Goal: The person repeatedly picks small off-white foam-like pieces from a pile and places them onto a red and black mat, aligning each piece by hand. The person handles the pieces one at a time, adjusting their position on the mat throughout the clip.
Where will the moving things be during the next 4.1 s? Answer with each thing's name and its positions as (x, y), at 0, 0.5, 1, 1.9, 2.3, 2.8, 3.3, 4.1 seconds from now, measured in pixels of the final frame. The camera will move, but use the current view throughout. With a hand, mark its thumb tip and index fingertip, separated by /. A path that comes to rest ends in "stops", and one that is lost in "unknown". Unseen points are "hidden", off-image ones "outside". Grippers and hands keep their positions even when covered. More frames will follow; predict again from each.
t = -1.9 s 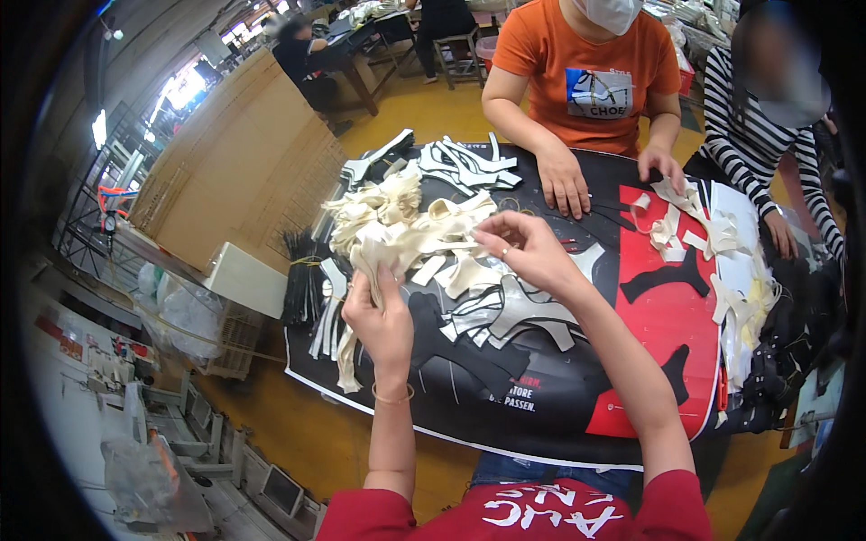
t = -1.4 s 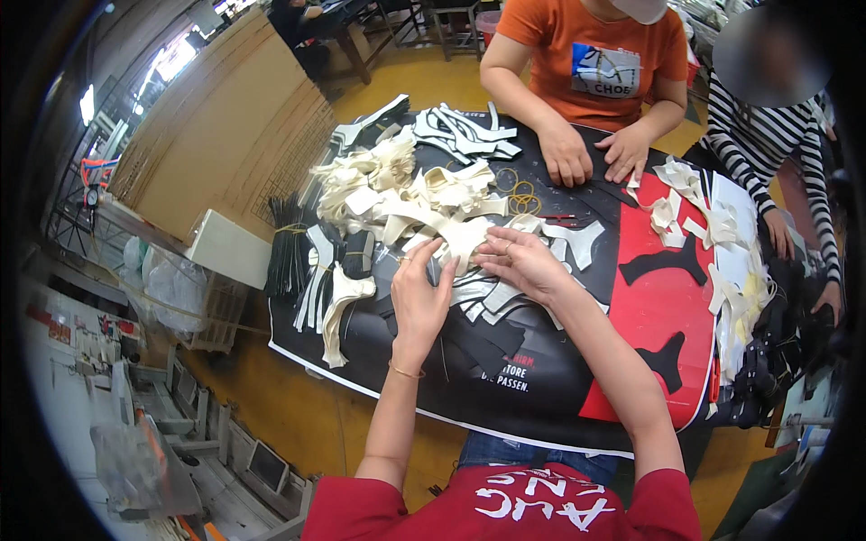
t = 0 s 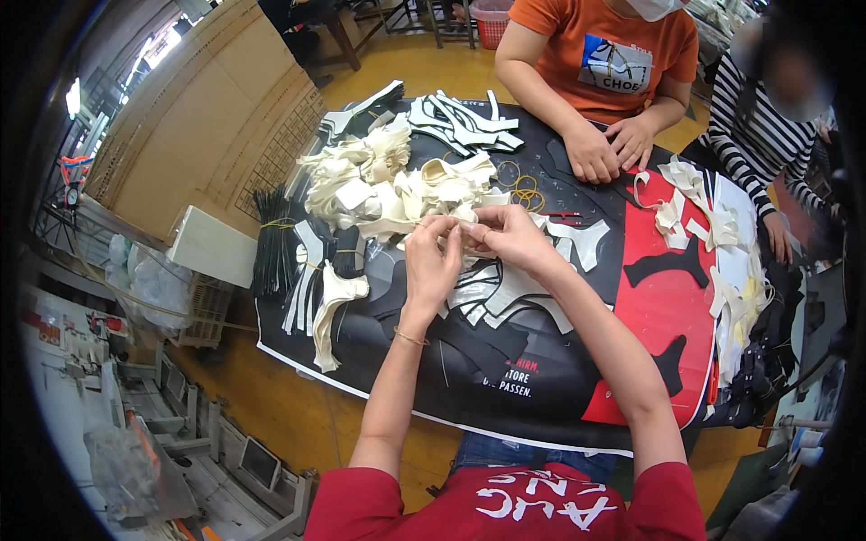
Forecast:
off-white Y-shaped piece: (463, 220) (461, 220) (461, 221) (348, 234) (345, 269) (232, 251) (602, 352) (643, 380)
off-white Y-shaped piece: (468, 235) (466, 237) (468, 237) (452, 232) (454, 229) (386, 216) (435, 237) (435, 237)
left hand: (457, 227)/(457, 225) (462, 230)/(458, 220) (463, 229)/(462, 220) (322, 233)/(328, 225) (283, 275)/(286, 260) (179, 281)/(160, 254) (593, 322)/(595, 316) (635, 376)/(638, 356)
right hand: (466, 224)/(461, 223) (473, 220)/(465, 218) (474, 219)/(465, 218) (480, 216)/(472, 221) (470, 221)/(479, 184) (401, 252)/(405, 216) (581, 418)/(651, 306) (647, 389)/(639, 361)

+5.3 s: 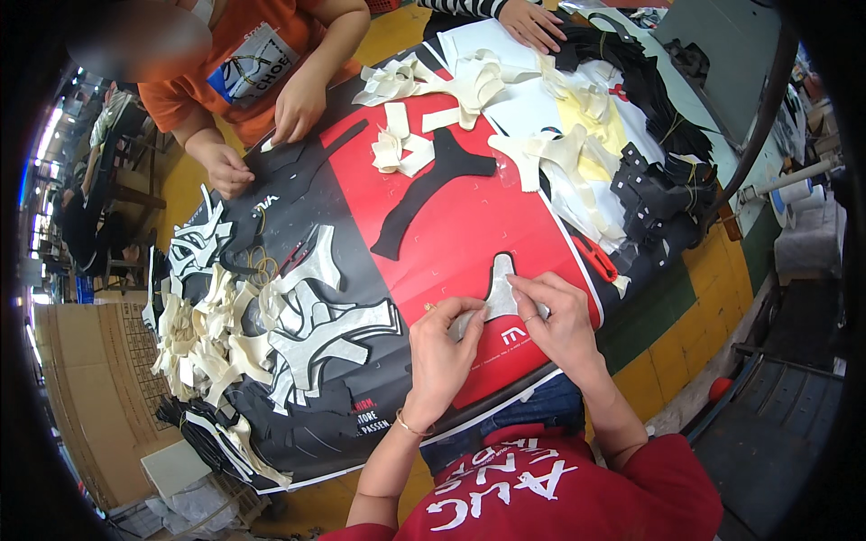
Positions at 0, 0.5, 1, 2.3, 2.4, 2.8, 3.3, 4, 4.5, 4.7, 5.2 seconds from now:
off-white Y-shaped piece: (499, 298) (500, 298) (505, 297) (540, 326) (572, 369) (490, 414) (505, 308) (505, 293) stops
left hand: (481, 312)/(475, 306) (480, 311)/(475, 303) (485, 308)/(482, 301) (457, 283)/(466, 272) (460, 284)/(470, 276) (420, 313)/(478, 313) (467, 331)/(465, 309) (471, 313)/(483, 298) (473, 319)/(489, 298) stops
right hand: (518, 294)/(512, 276) (524, 296)/(509, 267) (523, 291)/(516, 259) (567, 316)/(565, 294) (610, 362)/(613, 333) (521, 418)/(492, 420) (534, 316)/(515, 298) (535, 299)/(516, 270) (535, 298)/(516, 271) (534, 298)/(515, 271) (523, 299)/(512, 266)

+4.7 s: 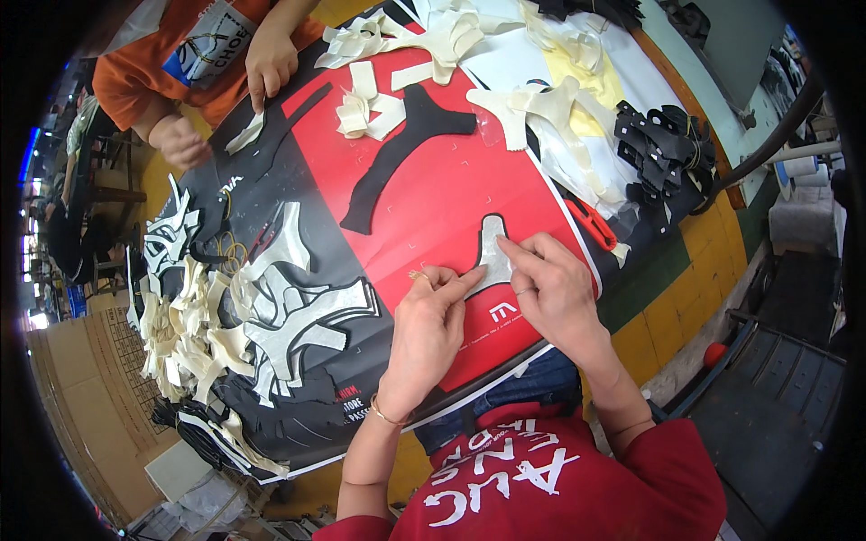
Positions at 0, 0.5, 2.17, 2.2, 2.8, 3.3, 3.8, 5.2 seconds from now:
off-white Y-shaped piece: (494, 264) (494, 260) (498, 257) (492, 257) (485, 260) (488, 261) (510, 247) (514, 242)
left hand: (458, 298)/(478, 268) (457, 300)/(482, 267) (464, 295)/(484, 261) (464, 295)/(484, 260) (444, 298)/(434, 278) (440, 302)/(425, 290) (424, 323)/(414, 309) (490, 367)/(446, 310)
right hand: (525, 268)/(502, 239) (512, 270)/(499, 234) (493, 321)/(507, 245) (488, 320)/(499, 245) (478, 316)/(475, 250) (475, 316)/(467, 257) (469, 330)/(463, 262) (466, 338)/(453, 275)

